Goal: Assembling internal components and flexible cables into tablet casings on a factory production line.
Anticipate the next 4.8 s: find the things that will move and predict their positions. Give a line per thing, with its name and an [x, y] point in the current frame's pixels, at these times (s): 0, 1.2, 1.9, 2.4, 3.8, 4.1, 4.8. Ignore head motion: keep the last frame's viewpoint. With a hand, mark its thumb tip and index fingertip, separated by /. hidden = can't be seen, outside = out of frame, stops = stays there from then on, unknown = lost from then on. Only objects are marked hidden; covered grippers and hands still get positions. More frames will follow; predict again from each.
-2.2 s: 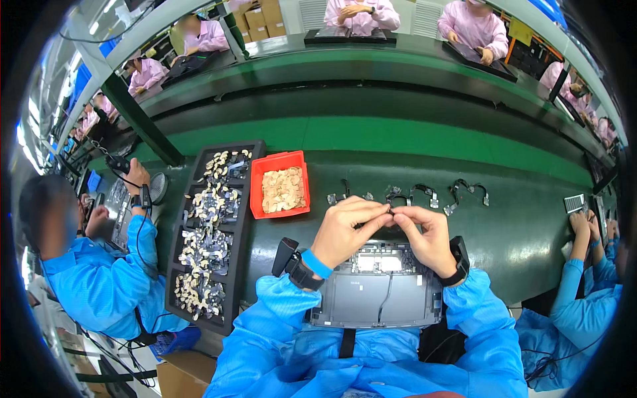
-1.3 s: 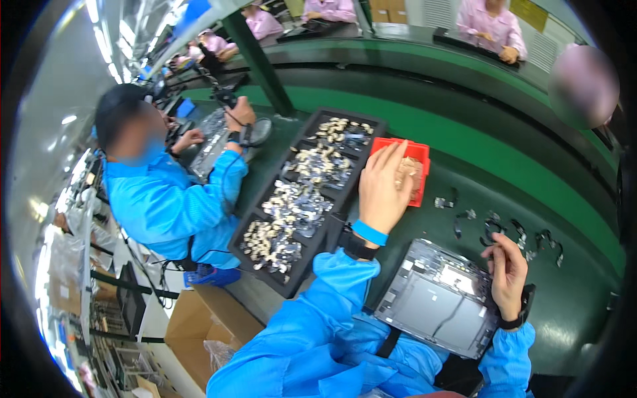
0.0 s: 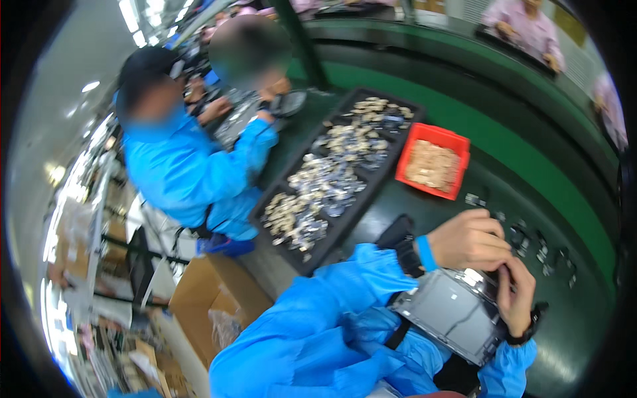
open grey tablet casing: [453, 310] [453, 310] [452, 319] [449, 327] stops
black flex cable: hidden [503, 256] [500, 329] [499, 327] [497, 323] [498, 324] [493, 325]
left hand: [499, 264]/[505, 254] [498, 264]/[493, 263] [444, 283]/[448, 274] [474, 302]/[493, 308] [470, 304]/[485, 311] stops
right hand: [505, 269]/[502, 260] [506, 266]/[507, 256] [505, 323]/[508, 316] [505, 314]/[506, 312] [495, 314]/[498, 311] [495, 315]/[498, 312] [494, 316]/[495, 316]

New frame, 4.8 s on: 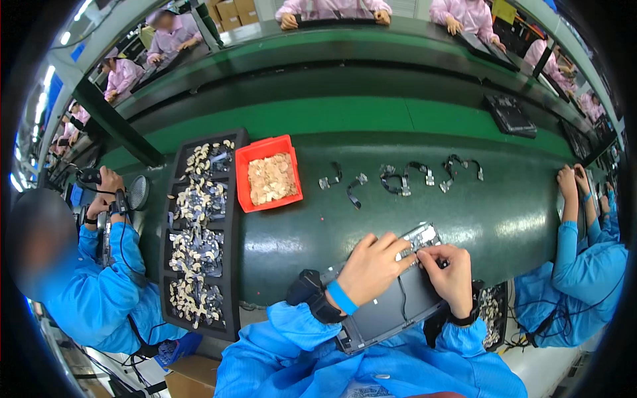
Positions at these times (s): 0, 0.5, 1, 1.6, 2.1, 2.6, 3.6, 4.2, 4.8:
open grey tablet casing: [390, 291] [393, 288] [402, 291] [402, 283] [402, 282] [396, 284] [382, 278] [442, 232] [279, 108]
black flex cable: [428, 262] [435, 247] [429, 260] [439, 258] [440, 257] [436, 257] [430, 258] hidden hidden
left hand: [395, 266]/[412, 257] [396, 261]/[411, 251] [424, 269]/[428, 255] [434, 268]/[438, 261] [435, 266]/[440, 257] [434, 268]/[439, 262] [428, 311]/[438, 270] [399, 338]/[409, 289] [338, 284]/[332, 265]
right hand: [422, 254]/[424, 253] [430, 244]/[432, 240] [437, 251]/[436, 243] [460, 232]/[456, 227] [459, 235]/[457, 229] [459, 237]/[456, 230] [446, 258]/[447, 254] [515, 206]/[515, 183] [387, 72]/[385, 78]

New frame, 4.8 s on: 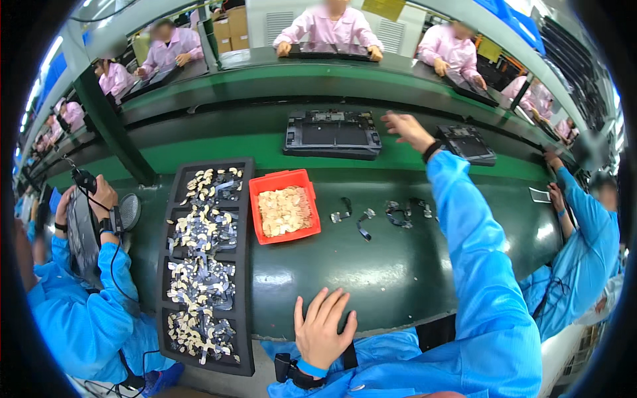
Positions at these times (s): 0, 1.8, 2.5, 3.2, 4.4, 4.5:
open grey tablet casing: [466, 144] [445, 138] [442, 230] [374, 280] [386, 297] [386, 297]
black flex cable: hidden hidden hidden [202, 211] [268, 219] [303, 220]
left hand: [351, 314]/[345, 297] [352, 312]/[353, 305] [231, 308]/[224, 298] [202, 218]/[199, 212] [278, 216]/[272, 211] [312, 222]/[308, 216]
right hand: [390, 114]/[386, 119] [476, 140]/[473, 144] [492, 280]/[485, 270] [435, 311]/[425, 298] [417, 263]/[405, 268] [403, 253]/[389, 260]

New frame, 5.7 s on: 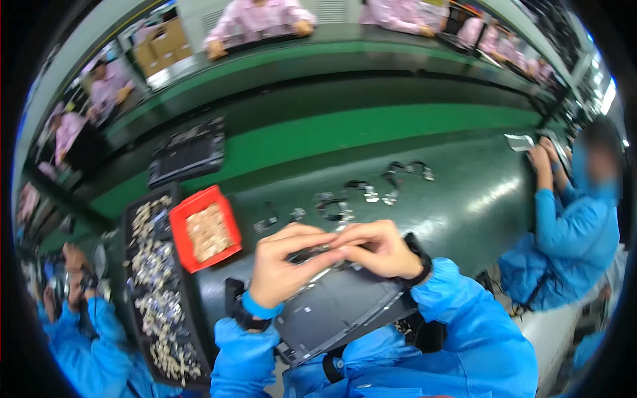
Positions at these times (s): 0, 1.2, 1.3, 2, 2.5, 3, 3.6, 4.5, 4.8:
open grey tablet casing: [336, 306] [336, 306] [336, 306] [336, 306] [336, 306] [336, 306] [336, 306] [336, 306] [330, 294]
black flex cable: [323, 249] [351, 249] [346, 254] [334, 244] [336, 249] [337, 247] [332, 247] [348, 248] [359, 240]
left hand: [335, 256]/[333, 235] [333, 249]/[331, 245] [319, 253]/[319, 248] [314, 259]/[321, 248] [327, 256]/[330, 238] [331, 254]/[328, 243] [236, 222]/[237, 217] [335, 253]/[336, 257] [309, 268]/[294, 241]
right hand: [341, 251]/[329, 244] [352, 242]/[340, 241] [346, 243]/[333, 244] [338, 234]/[327, 228] [336, 256]/[324, 246] [343, 250]/[333, 246] [348, 248]/[336, 241] [346, 241]/[332, 235] [365, 231]/[354, 228]

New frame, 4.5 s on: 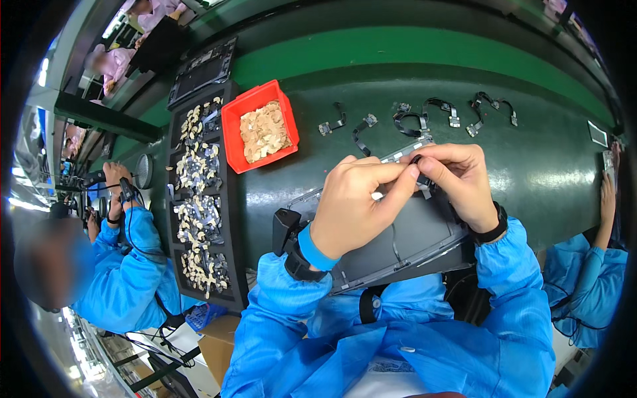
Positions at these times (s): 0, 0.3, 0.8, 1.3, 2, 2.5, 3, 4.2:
open grey tablet casing: [390, 224] [388, 223] [401, 248] [406, 255] [407, 258] [395, 268] [395, 268] [394, 262]
black flex cable: [422, 174] [436, 169] [461, 231] [452, 239] [445, 241] [435, 237] [434, 235] [455, 241]
left hand: [407, 176]/[405, 182] [372, 189]/[361, 153] [388, 230]/[381, 204] [405, 227]/[392, 209] [403, 227]/[384, 214] [423, 246]/[418, 236] [422, 240]/[418, 231] [407, 239]/[412, 219]
right hand: [421, 165]/[407, 154] [445, 160]/[433, 152] [459, 225]/[457, 221] [448, 237]/[448, 232] [448, 243]/[451, 240] [436, 237]/[439, 230] [432, 237]/[436, 232] [455, 233]/[454, 230]

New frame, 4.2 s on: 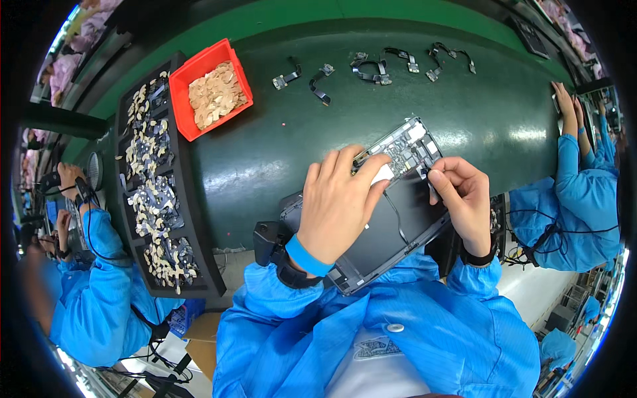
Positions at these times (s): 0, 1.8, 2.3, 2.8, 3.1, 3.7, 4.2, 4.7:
open grey tablet casing: [373, 209] hidden [377, 207] [376, 207] [375, 208] [377, 215] [391, 218] [403, 208]
black flex cable: [432, 181] [412, 170] [413, 169] [412, 171] [412, 170] [415, 169] [435, 165] [437, 170]
right hand: [432, 172]/[429, 170] [416, 159]/[415, 164] [416, 161]/[415, 164] [415, 161]/[415, 165] [415, 161]/[415, 164] [414, 156]/[421, 151] [441, 145]/[448, 135] [457, 135]/[459, 127]

